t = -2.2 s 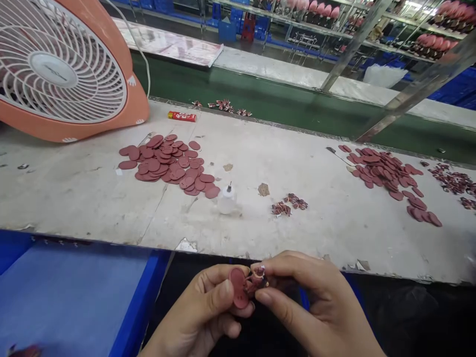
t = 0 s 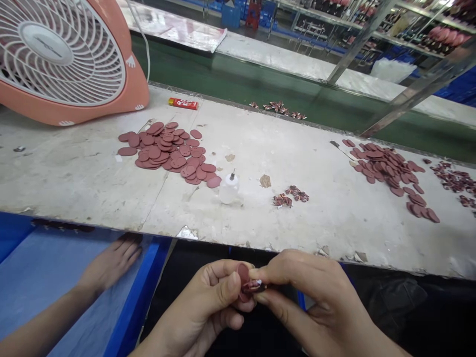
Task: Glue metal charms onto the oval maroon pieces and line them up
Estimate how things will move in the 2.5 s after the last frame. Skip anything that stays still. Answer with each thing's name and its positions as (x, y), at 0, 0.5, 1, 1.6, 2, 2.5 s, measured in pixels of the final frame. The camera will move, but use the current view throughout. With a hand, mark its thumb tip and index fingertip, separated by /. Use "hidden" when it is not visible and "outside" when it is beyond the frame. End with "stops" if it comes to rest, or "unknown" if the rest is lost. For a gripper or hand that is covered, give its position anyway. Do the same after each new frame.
maroon oval piece: (243, 282) (247, 304) (241, 293) (235, 282) (228, 284) (220, 283)
small maroon and white charm: (254, 286) hidden hidden (244, 290) (238, 288) (228, 287)
left hand: (248, 273)/(255, 280) (218, 271)/(231, 268) unknown

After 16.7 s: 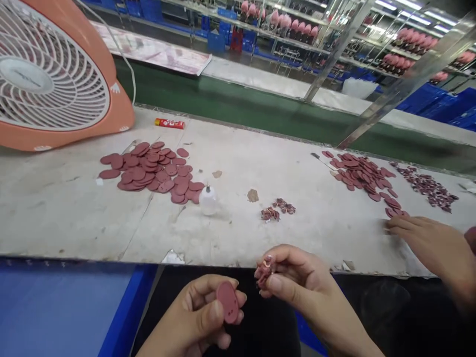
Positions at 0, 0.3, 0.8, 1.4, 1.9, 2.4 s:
maroon oval piece: (228, 302) (229, 318) (231, 316) (227, 311) stops
small maroon and white charm: (265, 273) (249, 308) (245, 310) (239, 310) (239, 312) (236, 308)
left hand: (228, 302)/(234, 289) (228, 317)/(235, 312) (228, 313)/(236, 313) (229, 304)/(236, 307) (232, 302)/(239, 310) (231, 298)/(237, 309)
right hand: (265, 279)/(264, 266) (253, 322)/(251, 304) (249, 322)/(243, 314) (247, 315)/(240, 314) (250, 318)/(238, 321) (250, 314)/(237, 317)

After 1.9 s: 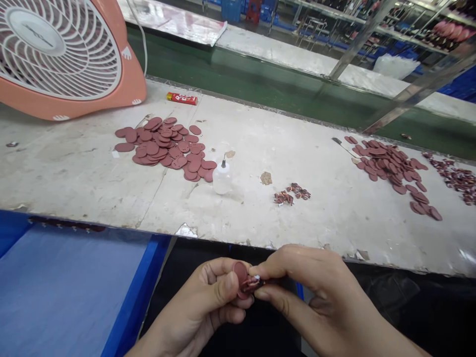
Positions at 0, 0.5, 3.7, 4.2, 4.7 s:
maroon oval piece: (241, 280) (240, 278) (239, 288) (249, 281) (258, 275)
small maroon and white charm: (253, 283) (250, 278) (247, 300) (257, 282) (265, 268)
left hand: (245, 273)/(251, 282) (243, 270)/(248, 281) (238, 287)/(247, 285) unknown
right hand: (263, 289)/(252, 290) (263, 286)/(251, 286) (258, 307)/(247, 290) (274, 301)/(263, 263) (267, 279)/(261, 271)

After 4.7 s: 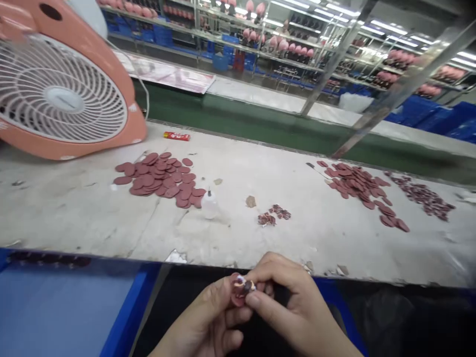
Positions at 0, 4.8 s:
maroon oval piece: (239, 293) outside
small maroon and white charm: (245, 286) outside
left hand: (237, 279)/(246, 286) (93, 274)/(86, 277)

